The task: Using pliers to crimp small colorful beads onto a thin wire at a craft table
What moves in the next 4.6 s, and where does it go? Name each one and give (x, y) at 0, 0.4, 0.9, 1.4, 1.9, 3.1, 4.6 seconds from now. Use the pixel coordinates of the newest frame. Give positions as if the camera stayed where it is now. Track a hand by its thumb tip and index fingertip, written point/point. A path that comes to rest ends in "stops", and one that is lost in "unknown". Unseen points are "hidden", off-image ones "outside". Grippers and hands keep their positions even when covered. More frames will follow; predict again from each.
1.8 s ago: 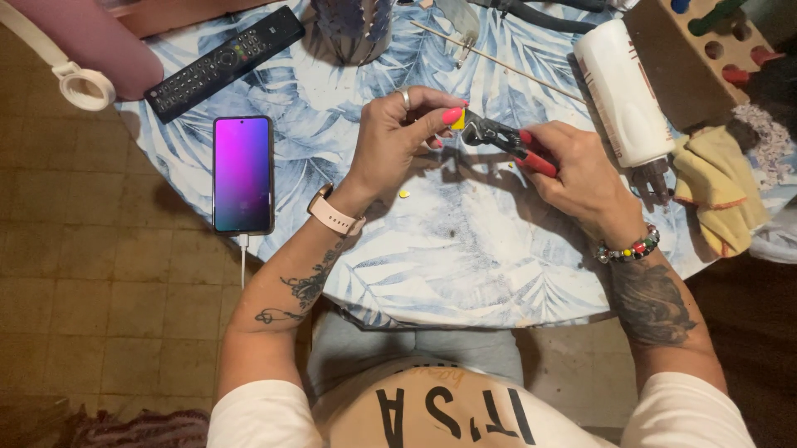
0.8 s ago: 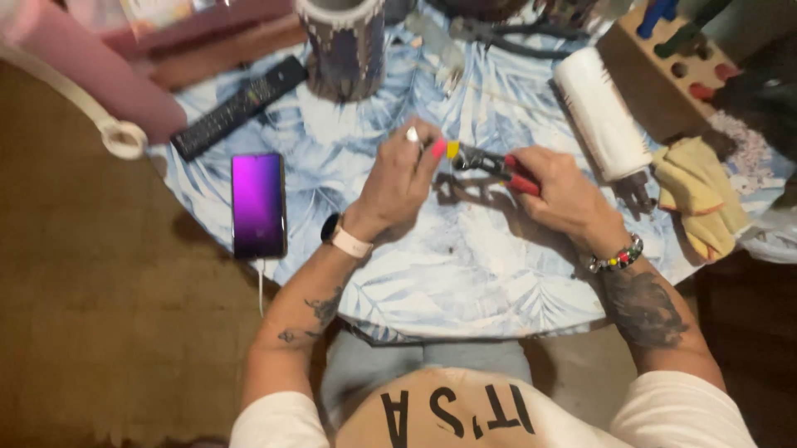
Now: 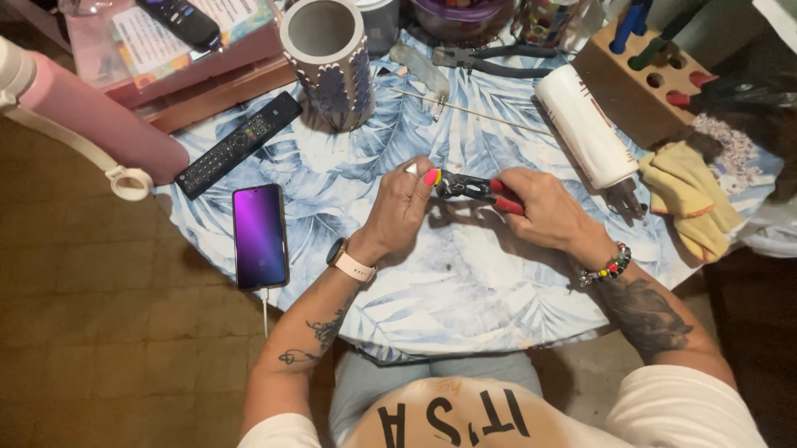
right hand: (507, 214)/(497, 190) (502, 213)/(489, 181) (502, 214)/(489, 179) (500, 213)/(489, 176) (506, 210)/(495, 187) stops

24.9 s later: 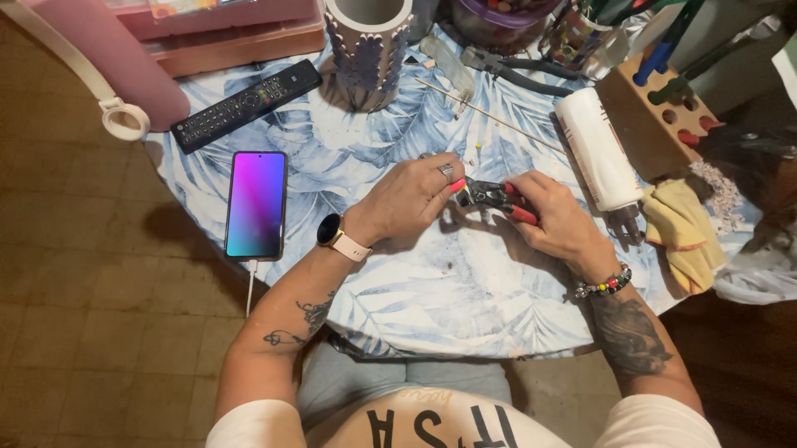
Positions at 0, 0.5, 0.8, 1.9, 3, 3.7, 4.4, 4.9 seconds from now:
right hand: (513, 220)/(505, 187) (517, 218)/(509, 188) (515, 217)/(508, 189) (514, 221)/(505, 191) (512, 217)/(513, 204) (514, 222)/(507, 184) (512, 220)/(510, 198) (512, 222)/(506, 190)

